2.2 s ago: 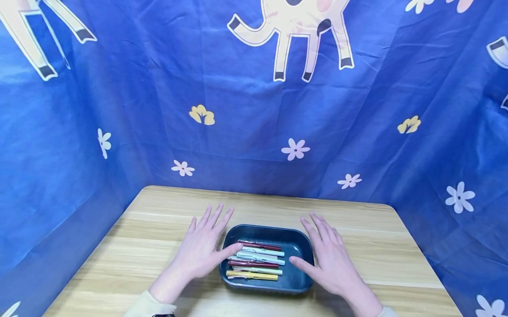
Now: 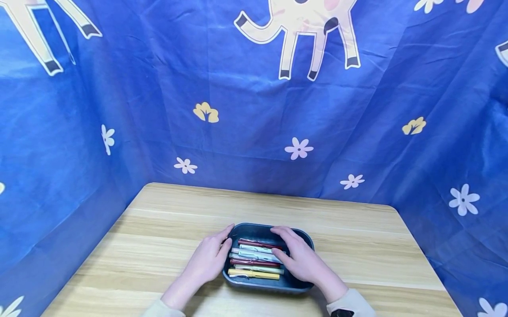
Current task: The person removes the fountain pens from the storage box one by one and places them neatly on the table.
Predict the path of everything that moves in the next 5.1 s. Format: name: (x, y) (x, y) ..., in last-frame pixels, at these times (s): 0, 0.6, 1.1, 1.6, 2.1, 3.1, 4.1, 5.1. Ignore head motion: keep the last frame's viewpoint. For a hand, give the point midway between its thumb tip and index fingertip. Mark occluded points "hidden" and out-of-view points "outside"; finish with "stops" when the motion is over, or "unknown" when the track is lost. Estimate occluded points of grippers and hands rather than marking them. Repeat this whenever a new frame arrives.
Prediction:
dark red fountain pen: (261, 244) (261, 244) (260, 244) (260, 244) (260, 243) (262, 238) (266, 232) (291, 228)
right hand: (258, 240) (254, 240) (251, 245) (251, 247) (251, 247) (252, 239) (258, 233) (286, 229)

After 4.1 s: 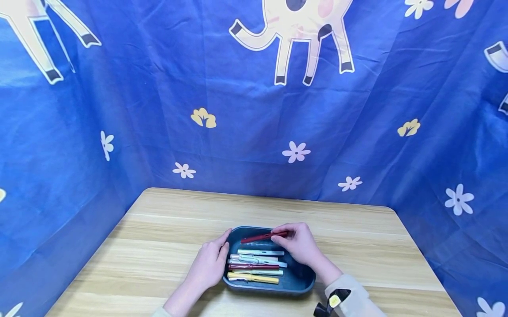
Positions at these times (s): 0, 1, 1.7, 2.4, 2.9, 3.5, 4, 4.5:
dark red fountain pen: (265, 236) (290, 231) (310, 227) (328, 230) (336, 232) (335, 240) stops
right hand: (257, 237) (285, 232) (307, 229) (322, 230) (329, 234) (329, 242) (327, 247) (328, 248)

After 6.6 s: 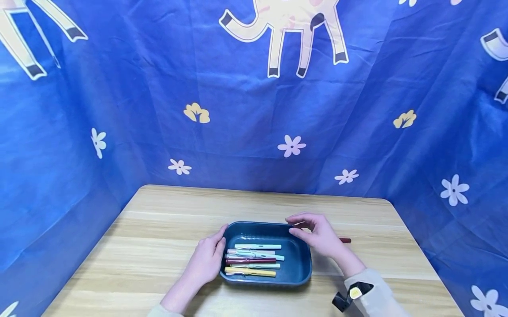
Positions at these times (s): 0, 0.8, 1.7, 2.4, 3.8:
right hand: (275, 227) (255, 236) (252, 248) (250, 248) (251, 240)

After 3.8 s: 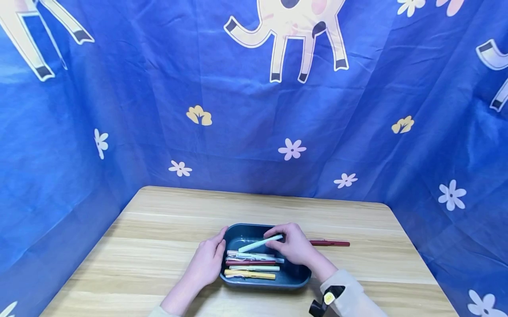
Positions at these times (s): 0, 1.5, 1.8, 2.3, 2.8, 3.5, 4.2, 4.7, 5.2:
mint green fountain pen: (260, 243) (308, 230) (319, 230) (333, 236) (343, 243) (335, 250) stops
right hand: (251, 242) (304, 229) (313, 230) (329, 235) (338, 242) (329, 251) stops

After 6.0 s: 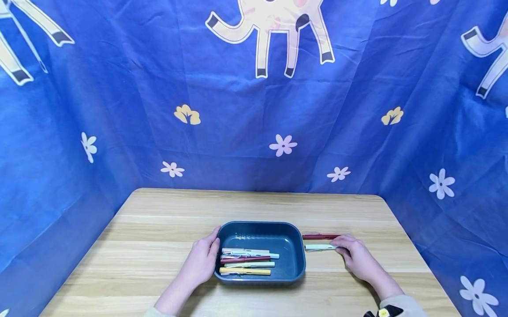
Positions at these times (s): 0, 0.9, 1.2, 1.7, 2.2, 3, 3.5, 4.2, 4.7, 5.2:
right hand: (321, 248) (320, 248) (320, 247) (320, 241) (305, 235) (258, 243) (245, 251) (244, 254) (245, 253) (246, 244)

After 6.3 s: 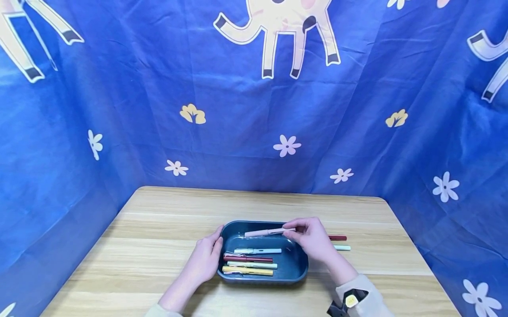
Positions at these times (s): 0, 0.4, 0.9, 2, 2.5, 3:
pale pink fountain pen: (270, 232) (283, 230) (299, 231) (333, 237) (340, 246) (334, 256)
right hand: (269, 232) (283, 231) (300, 233) (336, 241) (342, 250) (335, 258)

